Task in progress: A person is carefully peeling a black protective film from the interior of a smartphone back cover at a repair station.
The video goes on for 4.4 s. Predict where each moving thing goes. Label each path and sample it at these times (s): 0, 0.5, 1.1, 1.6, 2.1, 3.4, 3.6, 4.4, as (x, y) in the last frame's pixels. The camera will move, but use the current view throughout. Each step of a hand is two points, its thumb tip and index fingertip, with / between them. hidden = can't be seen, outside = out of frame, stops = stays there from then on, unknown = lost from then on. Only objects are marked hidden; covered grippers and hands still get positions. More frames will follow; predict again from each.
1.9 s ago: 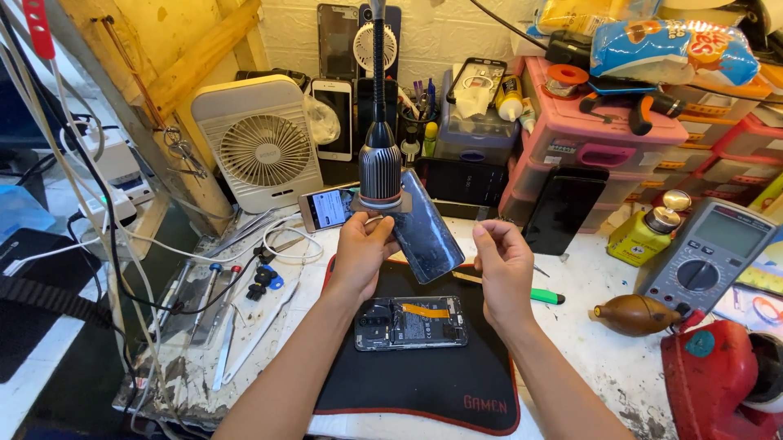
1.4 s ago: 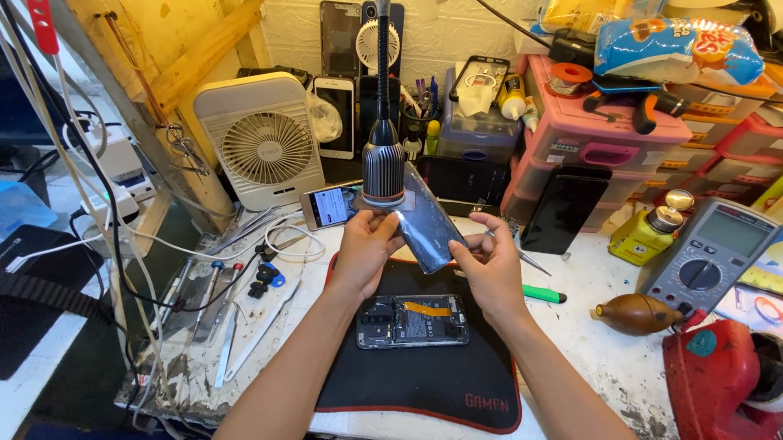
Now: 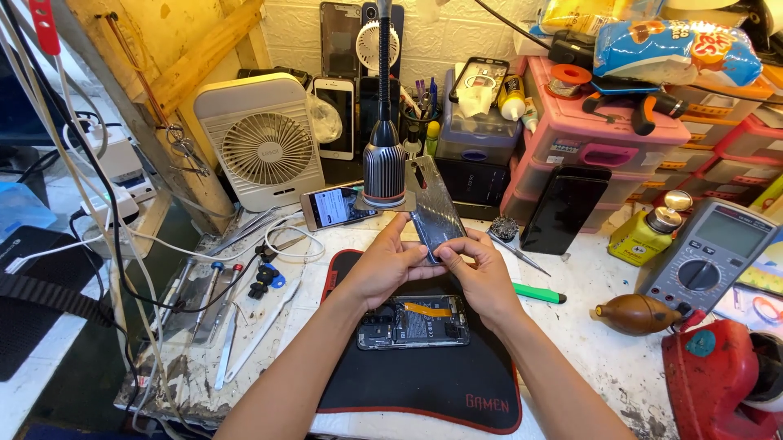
dark blue phone back cover: (434, 210) (434, 208) (441, 206) (446, 205) (445, 205) (466, 212) (465, 212) (443, 214)
left hand: (427, 251)/(423, 214) (432, 248)/(427, 211) (436, 254)/(435, 208) (437, 255)/(439, 210) (435, 255)/(436, 210) (435, 257)/(451, 221) (433, 256)/(449, 220) (437, 249)/(444, 221)
right hand: (445, 246)/(439, 250) (450, 241)/(443, 245) (441, 247)/(438, 250) (441, 248)/(437, 254) (442, 245)/(437, 252) (445, 245)/(442, 249) (444, 245)/(442, 256) (469, 236)/(483, 214)

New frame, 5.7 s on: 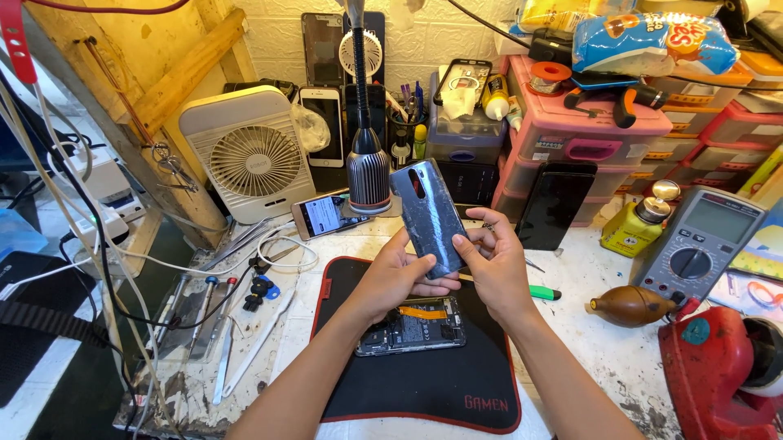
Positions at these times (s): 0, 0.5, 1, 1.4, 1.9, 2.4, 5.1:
left hand: (434, 258)/(439, 237) (431, 245)/(438, 231) (433, 247)/(436, 241) (430, 237)/(439, 246) (439, 254)/(444, 252) (413, 237)/(421, 222) (411, 233)/(419, 216)
right hand: (456, 237)/(469, 213) (457, 236)/(469, 211) (454, 238)/(467, 212) (455, 237)/(468, 212) (461, 233)/(474, 208) (540, 237)/(540, 217) unknown

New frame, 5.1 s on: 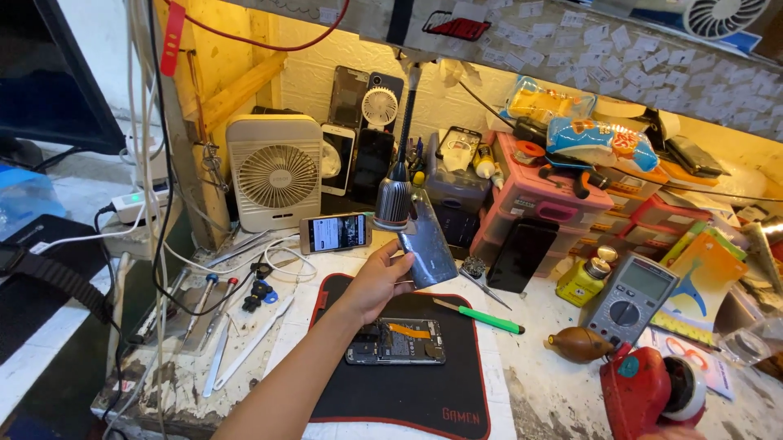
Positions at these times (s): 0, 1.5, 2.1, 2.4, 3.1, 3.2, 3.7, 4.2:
dark blue phone back cover: (427, 242) (441, 266) (441, 267) (439, 274) (430, 294) (434, 286) (440, 290) (447, 307)
left hand: (412, 255)/(418, 243) (430, 282)/(437, 265) (430, 283)/(438, 266) (424, 283)/(433, 266) (430, 278)/(427, 258) (430, 283)/(427, 255) (419, 270)/(418, 253) (438, 286)/(437, 267)

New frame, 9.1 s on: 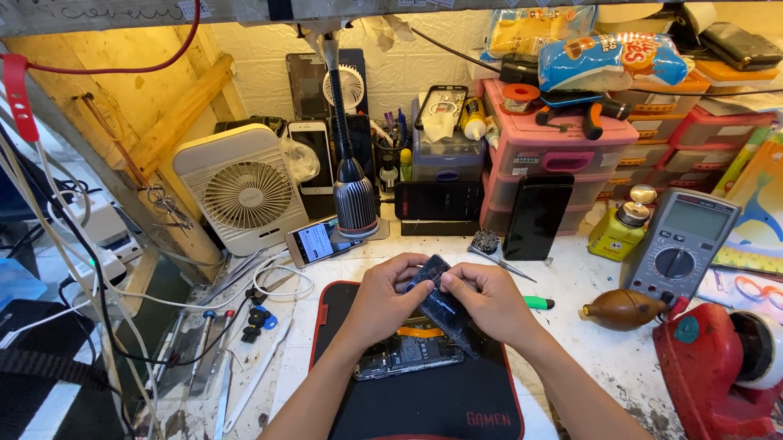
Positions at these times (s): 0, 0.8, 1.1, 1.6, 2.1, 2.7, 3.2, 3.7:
dark blue phone back cover: (449, 306) (443, 306) (444, 293) (438, 287) (429, 286) (433, 286) (430, 283) (436, 293)
left hand: (432, 284)/(434, 260) (427, 272)/(431, 268) (424, 268)/(428, 263) (405, 255)/(407, 249) (404, 250)/(404, 251) (429, 272)/(415, 257) (409, 253)/(415, 253) (390, 245)/(413, 264)
right hand: (444, 275)/(436, 290) (438, 279)/(431, 293) (448, 273)/(432, 290) (463, 263)/(457, 257) (444, 274)/(437, 270) (448, 271)/(441, 267) (444, 271)/(436, 265) (450, 272)/(440, 274)

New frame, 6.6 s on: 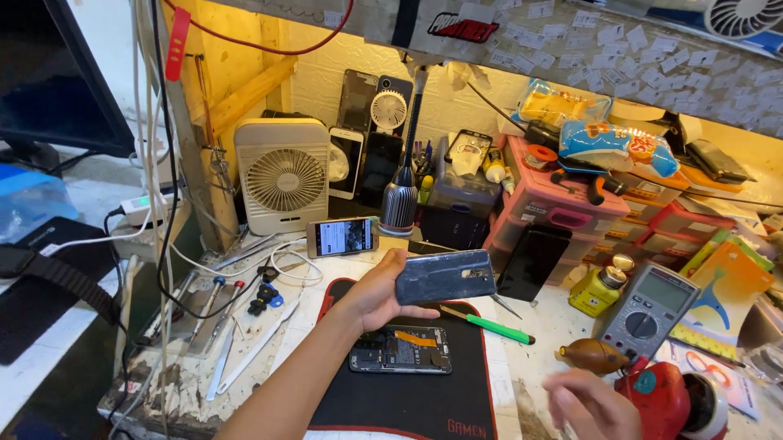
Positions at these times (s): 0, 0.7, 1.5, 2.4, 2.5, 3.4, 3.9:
dark blue phone back cover: (445, 277) (454, 292) (455, 297) (456, 297) (456, 298) (450, 291) (454, 288)
left hand: (404, 248)/(413, 263) (420, 275)/(433, 272) (421, 281)/(434, 275) (429, 306)/(439, 275) (428, 305)/(439, 273) (420, 297)/(430, 265) (420, 275)/(432, 262)
right hand: (557, 389)/(543, 383) (428, 305)/(431, 316) (433, 306)/(429, 318) (431, 305)/(431, 317) (431, 305)/(431, 318) (445, 293)/(455, 310) (472, 269)/(466, 272)

